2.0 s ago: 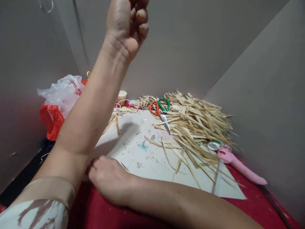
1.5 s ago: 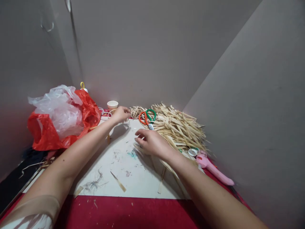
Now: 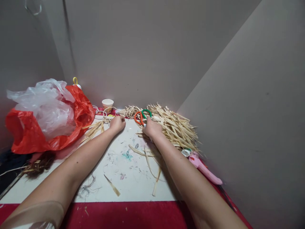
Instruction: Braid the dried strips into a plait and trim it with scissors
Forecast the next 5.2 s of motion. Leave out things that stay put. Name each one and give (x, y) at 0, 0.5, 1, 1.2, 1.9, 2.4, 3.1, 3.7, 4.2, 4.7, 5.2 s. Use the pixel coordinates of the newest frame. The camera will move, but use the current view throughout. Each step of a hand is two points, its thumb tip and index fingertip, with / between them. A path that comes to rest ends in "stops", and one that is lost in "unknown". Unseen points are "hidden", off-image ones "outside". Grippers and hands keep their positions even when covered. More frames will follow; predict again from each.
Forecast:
scissors with orange and green handles: (144, 119) (150, 112) (149, 117) (146, 121) (129, 105) (138, 112) (135, 123) (130, 126) (128, 127) (134, 122) (131, 122)
left hand: (124, 123)/(125, 122) (124, 123)/(125, 122) (128, 120)/(132, 110) (129, 121)/(137, 109) (135, 115)/(135, 115) (142, 133)/(145, 128) (124, 123)/(125, 123) stops
right hand: (147, 127)/(148, 120) (151, 120)/(161, 110) (152, 120)/(152, 119) (150, 125)/(149, 124) (161, 116)/(161, 117) (139, 120)/(140, 119) (136, 128)/(139, 129) (131, 129)/(136, 131) (131, 130)/(136, 131) (133, 125)/(138, 127) (132, 127)/(137, 129)

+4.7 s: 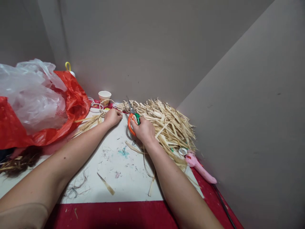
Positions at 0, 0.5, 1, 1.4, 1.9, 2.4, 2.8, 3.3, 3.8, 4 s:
scissors with orange and green handles: (133, 116) (130, 117) (128, 122) (128, 122) (132, 116) (127, 123) (127, 123) (129, 119) stops

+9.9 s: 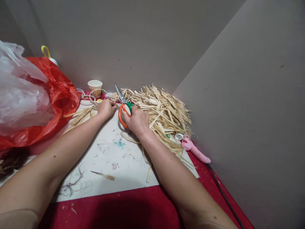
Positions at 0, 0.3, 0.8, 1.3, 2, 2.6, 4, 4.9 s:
scissors with orange and green handles: (124, 106) (126, 106) (120, 113) (125, 105) (125, 106) (125, 107) (124, 107) (126, 105)

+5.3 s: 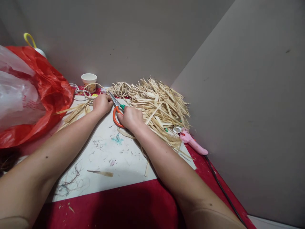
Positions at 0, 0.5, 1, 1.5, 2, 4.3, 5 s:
scissors with orange and green handles: (118, 108) (123, 99) (125, 101) (145, 117) (147, 121) stops
right hand: (119, 111)/(126, 111) (120, 107)/(127, 108) (124, 104)/(131, 107) (148, 120)/(153, 120) unknown

